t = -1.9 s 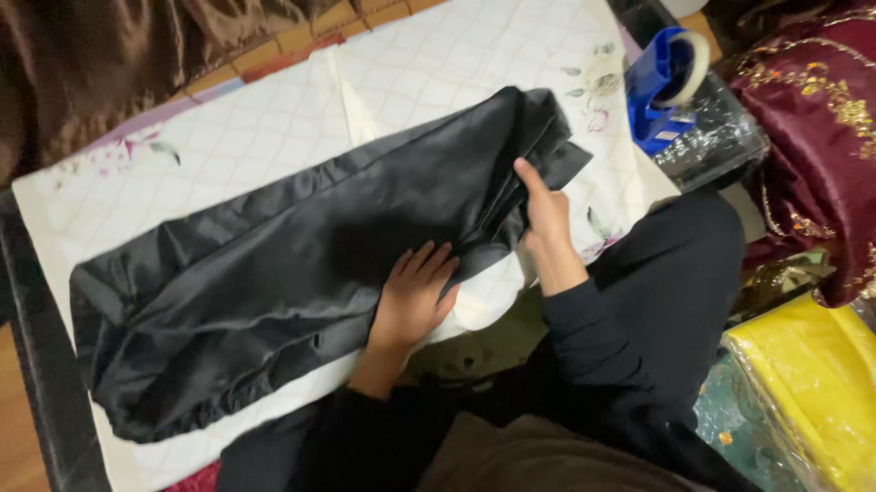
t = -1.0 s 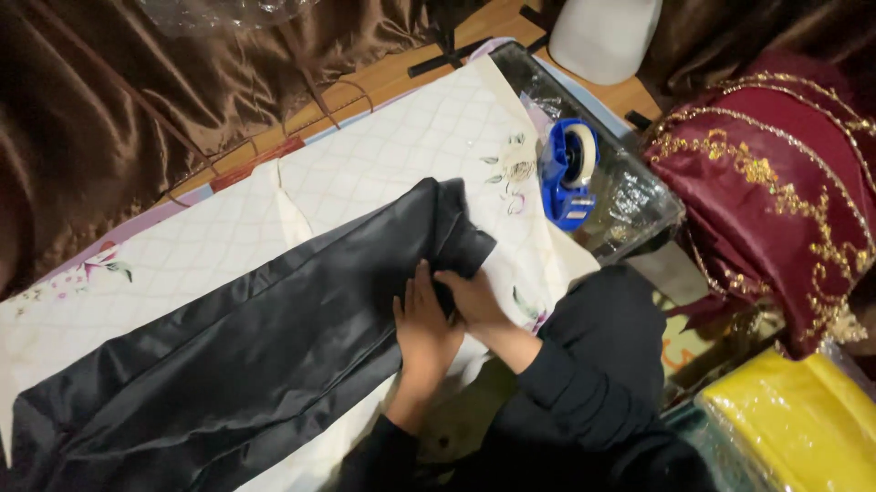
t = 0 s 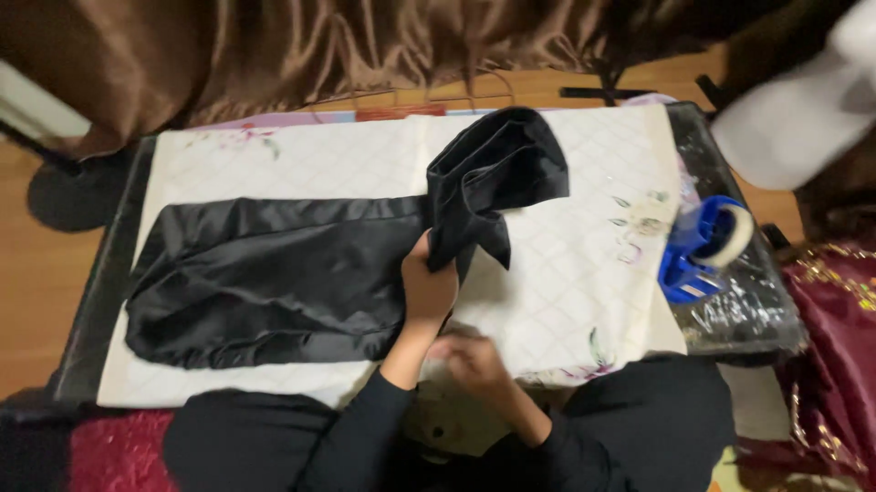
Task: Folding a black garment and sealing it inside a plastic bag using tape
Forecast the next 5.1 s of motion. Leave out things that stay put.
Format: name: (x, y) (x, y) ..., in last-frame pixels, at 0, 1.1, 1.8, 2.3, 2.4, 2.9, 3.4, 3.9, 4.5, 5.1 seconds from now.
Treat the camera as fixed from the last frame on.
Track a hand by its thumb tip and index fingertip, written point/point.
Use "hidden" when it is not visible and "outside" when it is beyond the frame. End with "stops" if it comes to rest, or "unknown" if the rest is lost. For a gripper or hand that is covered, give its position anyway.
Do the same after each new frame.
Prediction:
black satin garment: (349, 267) (235, 271) (239, 273) (250, 261) (269, 252) (451, 206) (524, 240) (517, 211) (510, 199) (497, 209)
left hand: (451, 255)/(451, 231) (195, 305)/(187, 316) (168, 307)/(167, 317) (173, 293)/(171, 290) (175, 282)/(176, 277) (365, 184)/(368, 185) (471, 188)/(466, 185) (546, 261)/(571, 233) (549, 268)/(551, 243) (549, 250)/(566, 229)
right hand: (455, 359)/(433, 354) (341, 298)/(349, 308) (328, 282)/(356, 286) (340, 280)/(343, 259) (370, 280)/(374, 256) (509, 285)/(523, 268) (517, 327)/(524, 327) (564, 283)/(561, 263) (554, 303)/(599, 286) (570, 289)/(595, 259)

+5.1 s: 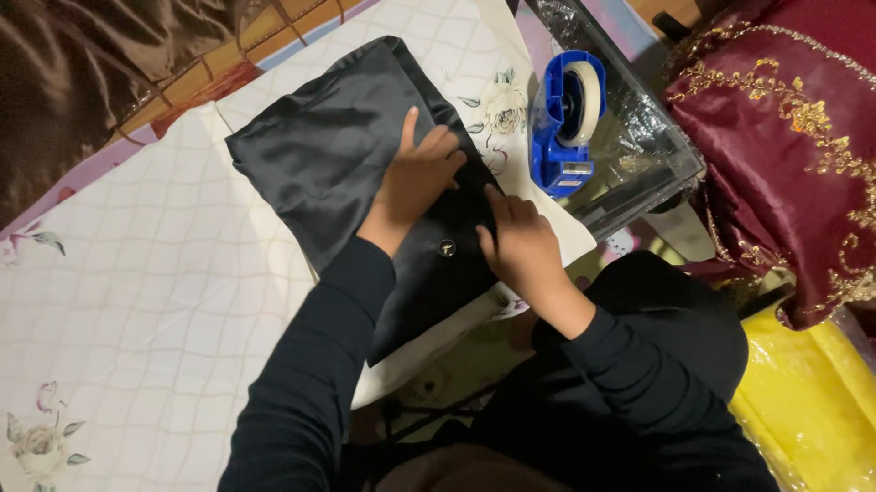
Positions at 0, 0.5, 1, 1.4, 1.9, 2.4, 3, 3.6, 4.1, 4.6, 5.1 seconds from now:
black satin garment: (367, 178) (379, 174) (377, 176) (369, 175) (406, 203) (386, 192) (406, 219) (394, 205) (418, 197) (408, 188) (398, 187)
left hand: (450, 188)/(454, 159) (471, 168)/(475, 144) (476, 181)/(489, 155) (460, 157)/(467, 119) (418, 108)/(408, 75) (456, 233)/(472, 176) (406, 181)/(411, 138) (389, 236)/(382, 189) (382, 206)/(376, 169) (319, 161)/(297, 128) (489, 279)/(463, 233)
right hand: (478, 231)/(490, 185) (507, 221)/(511, 194) (460, 222)/(472, 182) (461, 229)/(473, 187) (458, 235)/(473, 190) (457, 230)/(462, 202) (459, 240)/(459, 207) (433, 243)/(422, 206) (416, 299)/(406, 242) (403, 297)/(397, 242) (466, 216)/(445, 199)

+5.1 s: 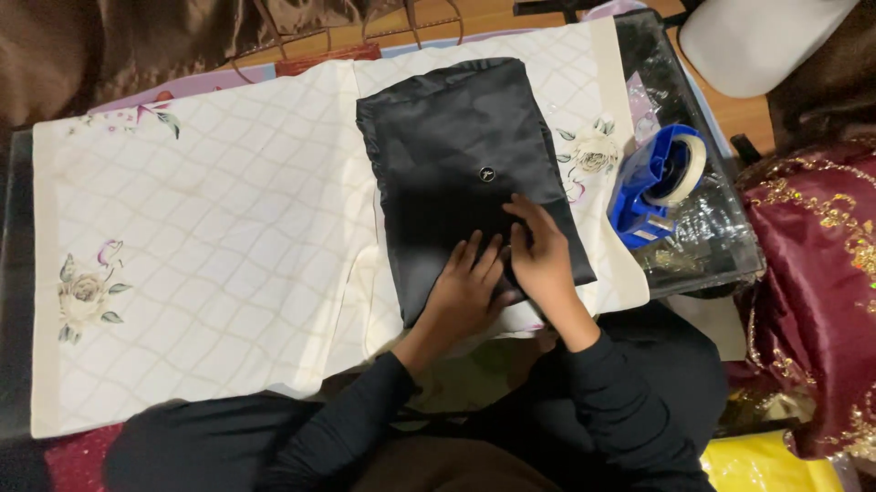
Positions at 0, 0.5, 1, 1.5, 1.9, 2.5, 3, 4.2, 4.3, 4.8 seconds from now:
black satin garment: (465, 184) (473, 187) (480, 166) (480, 168) (459, 152) (475, 203) (437, 201) (321, 313) stops
left hand: (517, 294)/(507, 245) (492, 272)/(490, 236) (487, 194)/(482, 217) (430, 207)/(435, 229) (407, 249)/(407, 238) (530, 344)/(521, 351) (445, 266)/(437, 215) (362, 348)/(342, 319) (338, 352)/(324, 326) (234, 371)/(191, 357)
right hand: (517, 229)/(505, 208) (517, 247)/(504, 240) (508, 232)/(478, 278) (481, 218)/(461, 207) (523, 118)/(518, 119) (551, 166)/(581, 142) (443, 238)/(440, 194) (448, 268)/(440, 224) (424, 279)/(418, 228) (269, 339)/(229, 279)

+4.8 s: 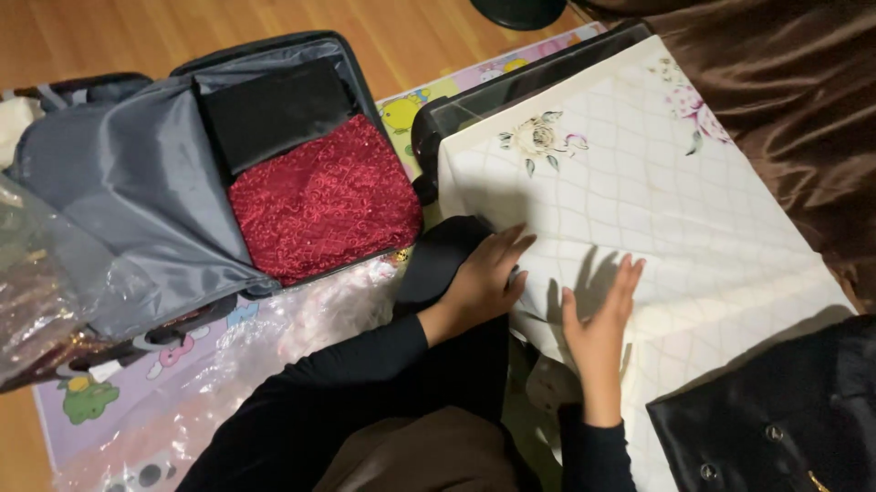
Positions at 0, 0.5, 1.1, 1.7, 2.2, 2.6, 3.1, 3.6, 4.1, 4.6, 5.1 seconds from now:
large clear plastic bag: (342, 303) (342, 303) (342, 303) (342, 303) (342, 303) (342, 303) (342, 303) (314, 333) (323, 228) (324, 162) (336, 170)
left hand: (527, 270)/(537, 234) (457, 255)/(442, 209) (354, 236)/(279, 193) (333, 228)/(253, 206) (319, 235)/(244, 220) (314, 307)/(246, 308) (324, 365)/(278, 439) (278, 321)/(268, 289) (327, 301)/(266, 269) (157, 236)/(8, 268) (391, 223)/(343, 228)
right hand: (563, 291)/(631, 252) (478, 249)/(530, 192) (354, 233)/(374, 156) (348, 232)/(345, 165) (334, 227)/(316, 162) (312, 248)/(279, 189) (331, 303)/(282, 251) (325, 318)/(248, 258) (334, 128)/(350, 102) (378, 41)/(380, 42) (380, 66)/(399, 106)

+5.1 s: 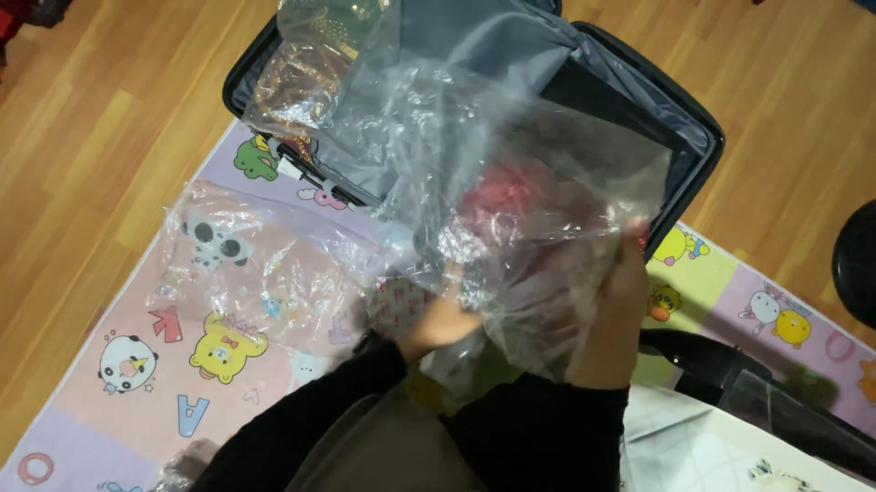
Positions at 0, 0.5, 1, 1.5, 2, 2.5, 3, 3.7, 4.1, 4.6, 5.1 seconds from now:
large clear plastic bag: (513, 239) (440, 196) (416, 206) (502, 243) (535, 227) (461, 176) (443, 209) (408, 228) (420, 237) (503, 228) (624, 291)
small clear plastic bag: hidden (572, 106) (618, 104) stops
left hand: (495, 309)/(468, 260) (375, 177)/(399, 165) (447, 226)/(464, 195) (414, 251)/(365, 207) (411, 246)/(408, 224) (281, 235)/(353, 157) (369, 209)/(361, 147) (365, 213)/(388, 198) (306, 138)/(321, 134) (401, 201)/(353, 119) (462, 270)/(488, 211)
right hand: (646, 226)/(615, 268) (620, 209)/(614, 200) (580, 210)/(562, 202) (583, 217)/(589, 212) (593, 228)/(592, 226) (572, 247)/(562, 249) (580, 273)/(696, 273) (519, 267)/(588, 227) (585, 257)/(568, 265) (567, 280)/(568, 253) (664, 337)/(654, 317)

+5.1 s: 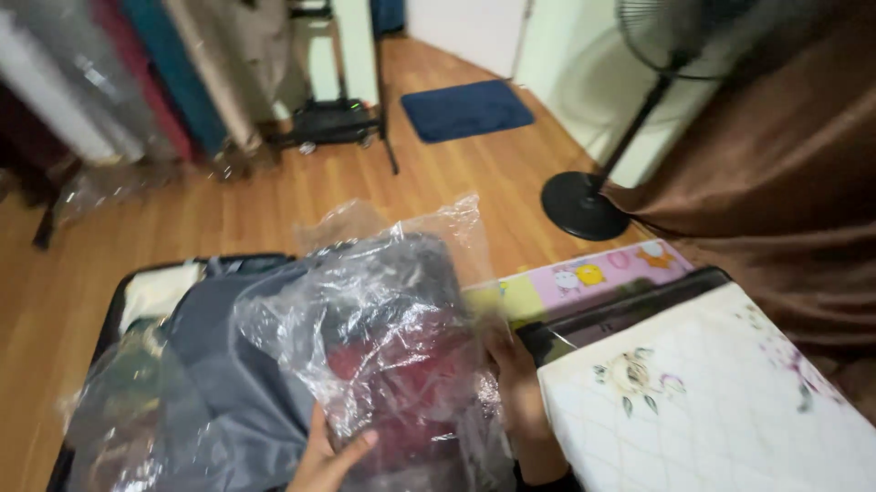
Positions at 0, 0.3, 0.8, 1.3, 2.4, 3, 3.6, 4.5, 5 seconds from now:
large clear plastic bag: (390, 348) (441, 330) (609, 344) (710, 444) (729, 435) (752, 471) (769, 477) (802, 485) (795, 484)
left hand: (369, 441)/(345, 388) (387, 402)/(365, 345) (535, 393)/(527, 345) outside/(591, 407) (620, 412)/(628, 397) (618, 441)/(626, 417) outside outside outside
right hand: (489, 333)/(475, 330) (553, 343)/(538, 330) (708, 456)/(709, 429) outside outside outside outside outside outside

